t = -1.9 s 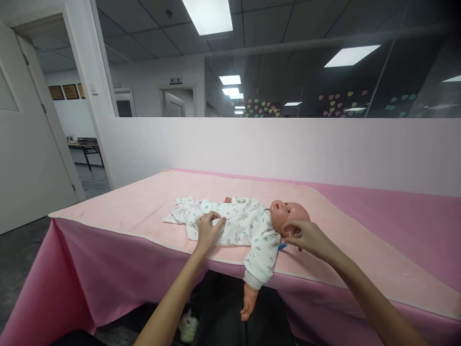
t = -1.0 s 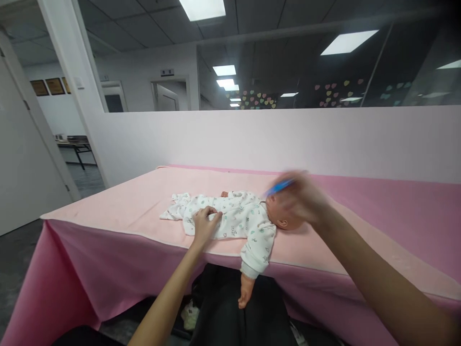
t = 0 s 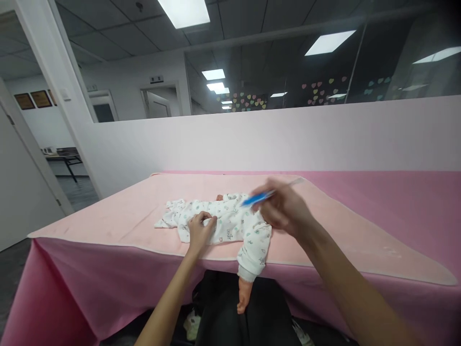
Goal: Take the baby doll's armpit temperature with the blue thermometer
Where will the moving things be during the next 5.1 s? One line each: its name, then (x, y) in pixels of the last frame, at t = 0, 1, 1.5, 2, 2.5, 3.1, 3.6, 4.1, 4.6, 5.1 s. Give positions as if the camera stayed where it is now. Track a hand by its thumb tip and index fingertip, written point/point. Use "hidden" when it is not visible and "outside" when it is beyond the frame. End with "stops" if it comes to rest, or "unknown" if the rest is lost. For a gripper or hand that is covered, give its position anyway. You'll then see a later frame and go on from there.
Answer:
blue thermometer: (271, 193) (273, 191) (274, 191) (222, 226) (248, 211) (278, 233) (278, 238) stops
left hand: (214, 216)/(212, 219) (214, 217)/(212, 220) (213, 217)/(212, 221) (214, 217)/(212, 221) (214, 217)/(212, 221) (213, 216)/(211, 217) (228, 220)/(235, 219) (255, 220)/(258, 214) (249, 217)/(249, 209) (247, 208)/(248, 208)
right hand: (246, 198)/(233, 224) (253, 229)/(245, 250) (247, 197)/(229, 218) (239, 199)/(232, 206) (241, 207)/(229, 223) (278, 237)/(274, 234) (273, 239)/(268, 234) (276, 233)/(271, 232) (246, 206)/(239, 204) (256, 212)/(246, 207)

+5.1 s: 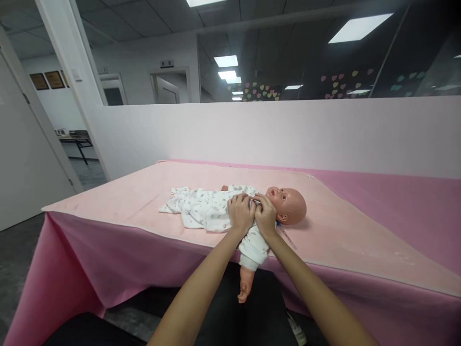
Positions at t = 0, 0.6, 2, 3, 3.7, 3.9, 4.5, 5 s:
left hand: (252, 202)/(253, 202) (252, 202)/(253, 200) (251, 200)/(252, 199) (248, 201)/(252, 201) (238, 204)/(242, 203) stops
right hand: (261, 206)/(251, 200) (259, 203)/(253, 200) (257, 202)/(251, 199) (262, 201)/(255, 198) (267, 201)/(262, 196) (267, 201)/(261, 196) stops

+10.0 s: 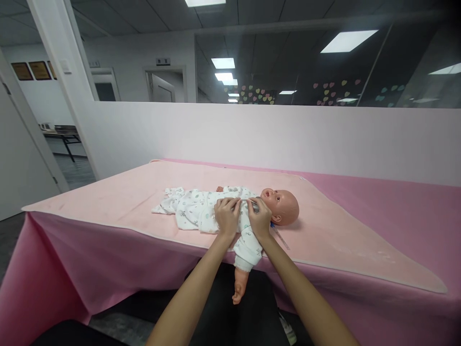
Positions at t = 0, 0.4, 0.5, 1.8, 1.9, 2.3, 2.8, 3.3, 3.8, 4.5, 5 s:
left hand: (240, 201)/(241, 200) (241, 203)/(241, 203) (238, 204)/(240, 203) (238, 208)/(239, 206) (238, 208)/(239, 206) (238, 209)/(240, 206) (238, 206)/(239, 205) (237, 207)/(240, 205) (239, 207)/(240, 203) (239, 206)/(242, 203) (234, 207)/(233, 206)

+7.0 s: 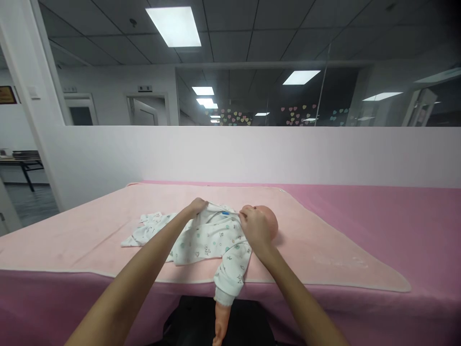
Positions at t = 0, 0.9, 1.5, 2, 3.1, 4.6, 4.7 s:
left hand: (212, 202)/(210, 209) (219, 203)/(217, 205) (217, 207)/(218, 209) (189, 226)/(195, 226) (215, 208)/(210, 214) (233, 225)/(232, 220) (234, 223)/(230, 222)
right hand: (243, 215)/(240, 219) (228, 205)/(224, 204) (226, 208)/(223, 206) (236, 216)/(236, 223) (263, 207)/(250, 212) (267, 212)/(256, 212) (266, 213)/(255, 212)

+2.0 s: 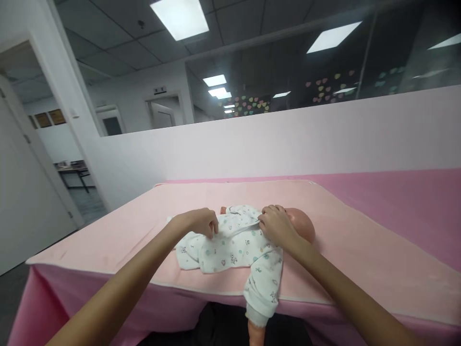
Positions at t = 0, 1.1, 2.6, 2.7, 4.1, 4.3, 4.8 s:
left hand: (211, 232)/(218, 232) (237, 209)/(232, 213) (260, 231)/(257, 224) (260, 228)/(256, 225) (259, 224)/(254, 228) (261, 230)/(261, 224) (251, 216)/(252, 216)
right hand: (262, 220)/(262, 227) (294, 209)/(277, 213) (298, 213)/(284, 212) (297, 213)/(283, 212) (350, 281)/(342, 277) (325, 266)/(317, 257) (258, 227)/(253, 219)

